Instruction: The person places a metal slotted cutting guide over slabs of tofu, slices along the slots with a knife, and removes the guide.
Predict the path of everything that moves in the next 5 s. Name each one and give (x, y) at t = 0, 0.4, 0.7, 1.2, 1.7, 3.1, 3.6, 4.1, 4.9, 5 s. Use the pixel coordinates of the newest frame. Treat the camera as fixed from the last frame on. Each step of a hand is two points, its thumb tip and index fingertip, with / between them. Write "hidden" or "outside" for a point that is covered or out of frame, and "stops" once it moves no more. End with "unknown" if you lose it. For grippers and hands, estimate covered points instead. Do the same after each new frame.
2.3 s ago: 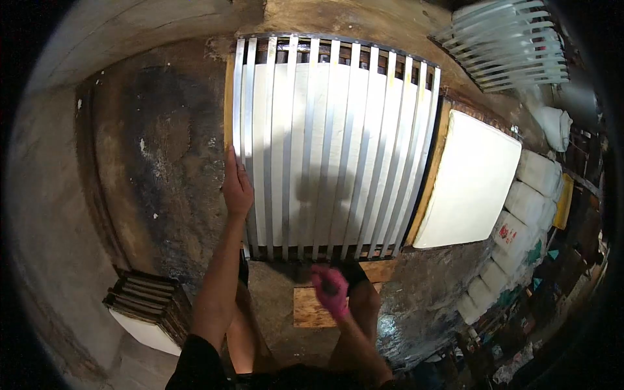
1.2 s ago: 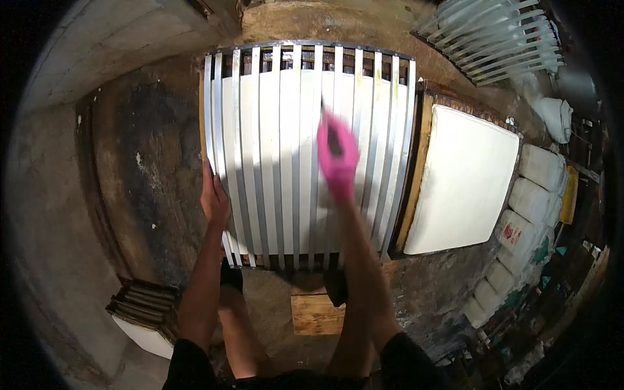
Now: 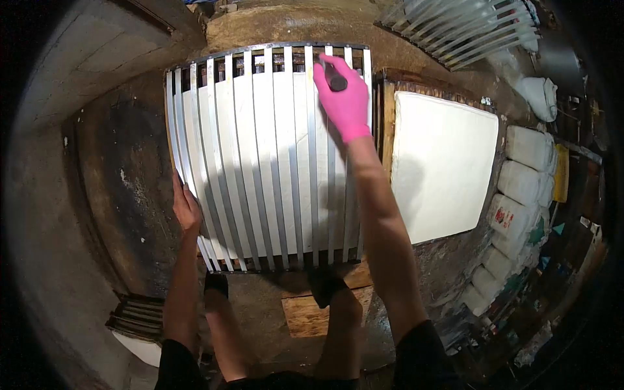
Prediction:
metal slotted cutting guide: (269, 159) (270, 159) (270, 157) (271, 157) (273, 161) hidden (404, 386) hidden (567, 318) (554, 285)
dark-handled knife: (331, 73) (343, 272) (352, 84) (375, 166) (365, 284) hidden hidden (540, 288) hidden hidden
left hand: (184, 186)/(174, 170) (184, 186)/(175, 169) (185, 185)/(175, 169) (187, 184)/(175, 169) (199, 183)/(176, 170) unknown
right hand: (321, 83)/(325, 72) (338, 263)/(337, 255) (342, 92)/(346, 79) (364, 167)/(366, 151) (362, 275)/(361, 267) unknown

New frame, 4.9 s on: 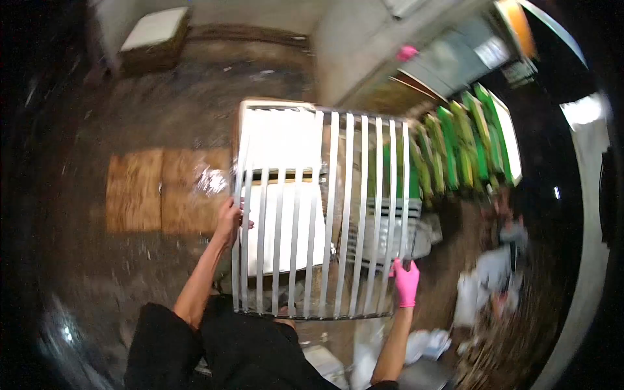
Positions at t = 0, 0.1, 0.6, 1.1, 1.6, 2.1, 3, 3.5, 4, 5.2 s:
metal slotted cutting guide: (320, 216) (314, 223) (290, 228) (291, 228) (290, 226) (287, 222) (279, 224) (282, 220) (285, 221) (288, 223)
dark-handled knife: (407, 263) (393, 253) (343, 247) (335, 249) (336, 259) (342, 252) (269, 283) (266, 229) (271, 188) (293, 199)
left hand: (247, 211)/(247, 203) (249, 228)/(248, 216) (252, 238)/(246, 230) (250, 236)/(244, 229) (252, 252)/(246, 245) (253, 265)/(246, 257) (248, 241)/(245, 232) (249, 242)/(245, 232) (257, 243)/(245, 232) (257, 242)/(245, 233)
right hand: (400, 262)/(401, 264) (384, 253)/(385, 256) (338, 247)/(341, 247) (331, 247)/(334, 245) (332, 258)/(336, 255) (335, 251)/(342, 244) (267, 280)/(266, 273) (263, 231)/(265, 224) (268, 192)/(270, 187) (289, 201)/(290, 196)

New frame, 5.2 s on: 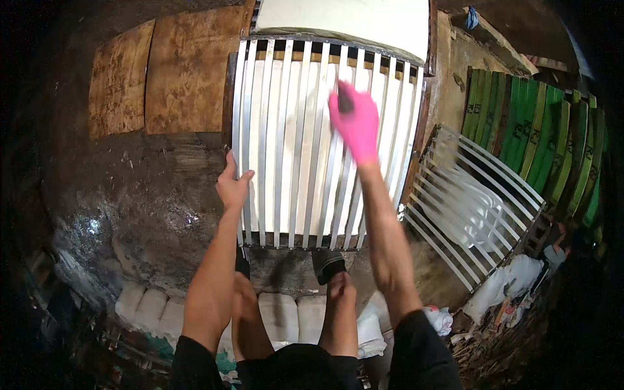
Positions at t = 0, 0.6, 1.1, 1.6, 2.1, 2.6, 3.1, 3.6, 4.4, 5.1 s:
metal slotted cutting guide: (324, 142) (315, 143) (310, 149) (304, 148) (298, 145) (298, 145) (295, 143) (296, 139) (460, 250) (381, 348)
dark-handled knife: (342, 96) (366, 146) (355, 252) (356, 228) (392, 97) (419, 111) (423, 208) (394, 263) hidden (458, 387)
left hand: (251, 172)/(231, 150) (249, 173)/(228, 152) (251, 174)/(230, 154) (250, 174)/(230, 153) (250, 174)/(230, 154) (251, 173)/(230, 153) (250, 172)/(229, 153) (248, 172)/(229, 152) (490, 322)/(495, 322) (501, 269)/(502, 269)
right hand: (332, 100)/(336, 89) (353, 144)/(357, 132) (356, 238)/(355, 230) (353, 222)/(355, 214) (385, 105)/(389, 95) (412, 113)/(417, 102) (412, 208)/(416, 201) (391, 251)/(394, 244) unknown

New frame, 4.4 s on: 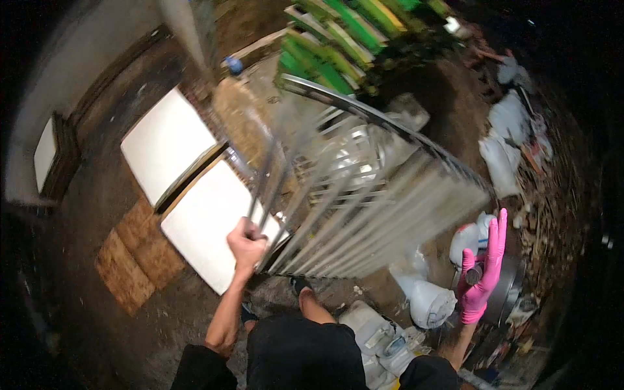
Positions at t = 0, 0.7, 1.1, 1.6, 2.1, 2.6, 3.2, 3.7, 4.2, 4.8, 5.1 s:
metal slotted cutting guide: (361, 190) (412, 300) (379, 275) (334, 186) (334, 164) (322, 169) stops
metal slotted cutting guide: (341, 171) (340, 160) (306, 144) (174, 205) (117, 349) (131, 376) (71, 295) (241, 230) (220, 248) (240, 221) (240, 222)
dark-handled knife: (474, 276) (432, 285) (422, 286) (374, 193) (362, 160) (259, 358) outside (306, 366) (253, 301) (259, 272) (259, 272)
left hand: (258, 236)/(255, 234) (380, 170)/(386, 166) (339, 145)/(350, 145) (150, 342)/(203, 340) unknown
right hand: (468, 249)/(493, 220) (437, 329)/(440, 329) (421, 284)/(425, 280) (375, 198)/(375, 188) (361, 163)/(366, 149) (249, 356)/(244, 337) outside (295, 360)/(294, 348) (247, 293)/(251, 291) (255, 266)/(263, 267) (254, 265)/(261, 265)

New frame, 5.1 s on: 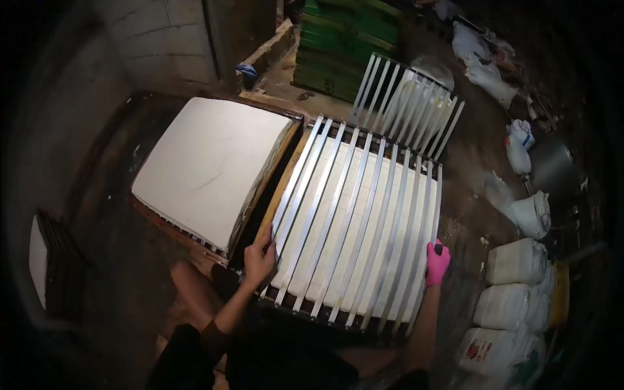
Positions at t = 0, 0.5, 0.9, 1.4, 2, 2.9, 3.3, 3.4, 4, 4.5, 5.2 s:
metal slotted cutting guide: (359, 222) (361, 234) (357, 227) (341, 223) (337, 220) (343, 223) (341, 228) (340, 229) (339, 244) (353, 224) (354, 229)
dark-handled knife: (438, 249) (419, 316) (413, 324) (455, 254) (310, 184) (270, 293) (268, 291) (268, 292) (266, 312) (346, 159) (343, 257)
left hand: (273, 243)/(269, 224) (257, 276)/(257, 251) (257, 274)/(252, 249) (286, 199)/(280, 175) (286, 198)/(283, 176) (287, 198)/(285, 177) stops
right hand: (428, 244)/(433, 239) (414, 308)/(422, 305) (409, 317)/(414, 316) (433, 267)/(444, 252) (303, 183)/(306, 179) (264, 296)/(272, 285) (264, 291)/(269, 283) (264, 292)/(269, 283) (261, 321)/(264, 311) (337, 160)/(345, 152) (335, 255)/(340, 248)

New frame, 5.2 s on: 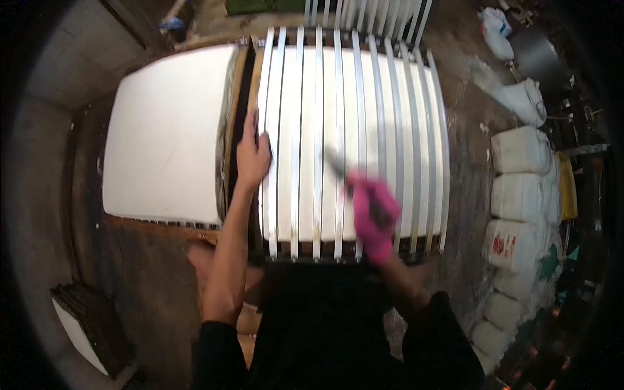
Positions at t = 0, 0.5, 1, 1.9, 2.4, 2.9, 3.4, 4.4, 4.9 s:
dark-handled knife: (356, 187) (338, 204) (351, 39) (383, 149) (399, 50) (443, 235) (426, 160) (449, 275) (445, 84)
right hand: (346, 186)/(348, 177) (329, 200)/(336, 182) (344, 43)/(351, 40) (376, 150)/(382, 138) (393, 53)/(397, 50) (436, 223)/(441, 216) (420, 157)/(425, 146) (445, 264)/(451, 251) (441, 85)/(441, 80)

